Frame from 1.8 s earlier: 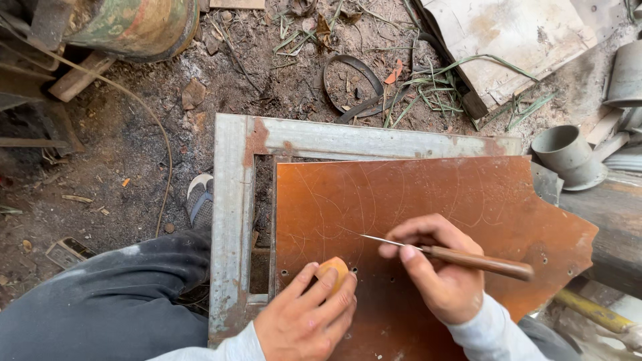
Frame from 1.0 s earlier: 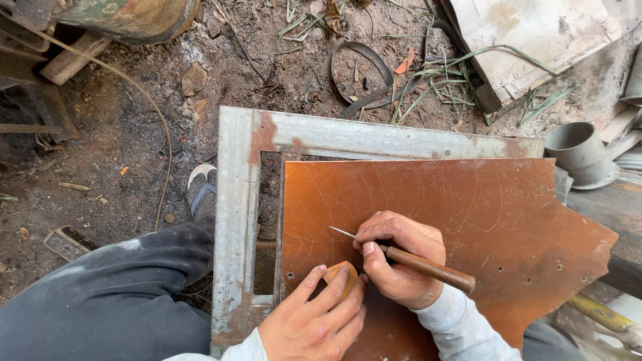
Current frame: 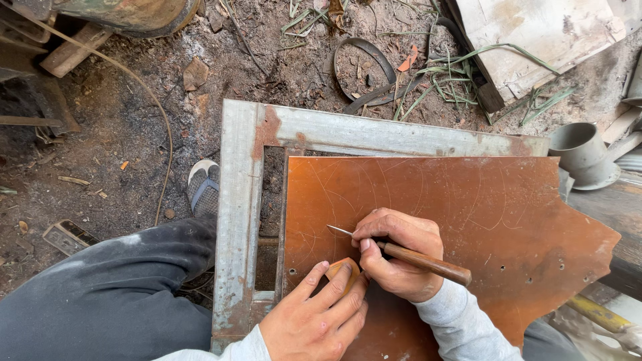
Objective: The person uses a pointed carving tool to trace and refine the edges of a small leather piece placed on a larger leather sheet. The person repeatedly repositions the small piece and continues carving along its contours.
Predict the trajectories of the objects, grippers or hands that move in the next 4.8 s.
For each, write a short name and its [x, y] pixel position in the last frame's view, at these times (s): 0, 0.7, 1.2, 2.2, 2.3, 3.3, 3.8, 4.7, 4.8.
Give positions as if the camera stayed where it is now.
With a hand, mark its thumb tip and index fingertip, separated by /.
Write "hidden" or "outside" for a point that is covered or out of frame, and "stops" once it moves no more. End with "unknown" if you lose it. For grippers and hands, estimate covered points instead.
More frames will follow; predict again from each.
wooden-handled pointed carving tool: [403, 255] [424, 246] [426, 208] [409, 245] [405, 244] [446, 216] [452, 212] [441, 327] [399, 348]
small curved tan leather piece: [343, 274] [343, 272] [344, 272] [343, 272] [342, 272] [342, 271] [343, 271] [353, 275] [348, 292]
left hand: [351, 330]/[355, 300] [349, 330]/[356, 296] [351, 329]/[356, 296] [350, 330]/[357, 298] [349, 330]/[356, 298] [348, 331]/[357, 296] [350, 331]/[357, 296] [338, 319]/[353, 283] [276, 253]/[284, 219]
right hand: [366, 236]/[361, 232] [382, 231]/[368, 218] [370, 221]/[364, 214] [360, 229]/[357, 225] [357, 230]/[354, 225] [406, 209]/[393, 202] [416, 202]/[406, 193] [414, 283]/[410, 268] [366, 316]/[375, 295]

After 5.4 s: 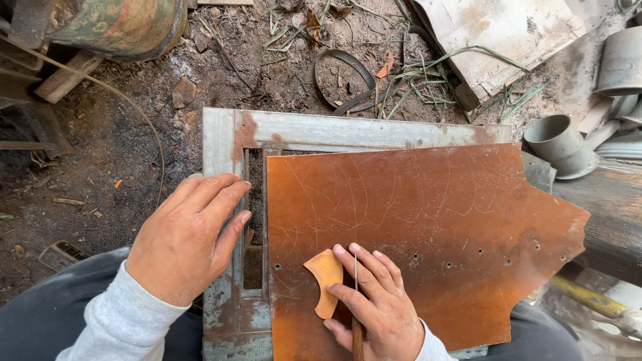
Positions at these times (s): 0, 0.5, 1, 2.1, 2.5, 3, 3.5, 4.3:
wooden-handled pointed carving tool: [357, 326] [358, 325] [358, 323] [348, 311] [349, 315] [347, 316] [346, 316] hidden
small curved tan leather piece: [327, 281] [328, 281] [329, 279] [321, 267] [322, 267] [320, 267] [318, 268] hidden
left hand: [243, 219]/[244, 185] [245, 218]/[247, 185] [249, 221]/[254, 190] [273, 264]/[295, 245] [271, 264]/[294, 248] [226, 222]/[237, 204] [241, 234]/[249, 214] [252, 253]/[280, 236]
right hand: [330, 322]/[333, 287] [330, 322]/[334, 290] [329, 319]/[333, 287] [317, 307]/[328, 277] stops

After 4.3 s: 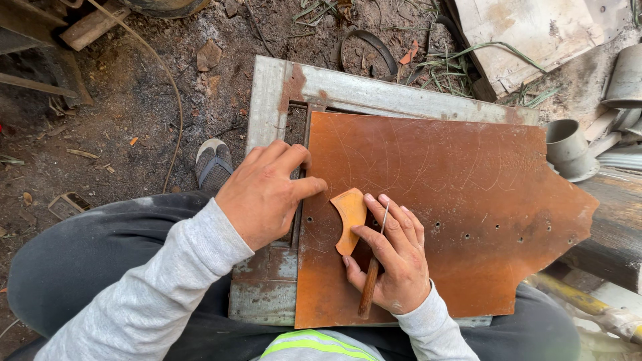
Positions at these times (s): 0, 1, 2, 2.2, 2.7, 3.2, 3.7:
left hand: [292, 199]/[320, 185] [295, 208]/[329, 194] [286, 212]/[329, 195] [288, 214]/[330, 197] [287, 205]/[327, 186] [287, 209]/[328, 192] [289, 211]/[332, 195]

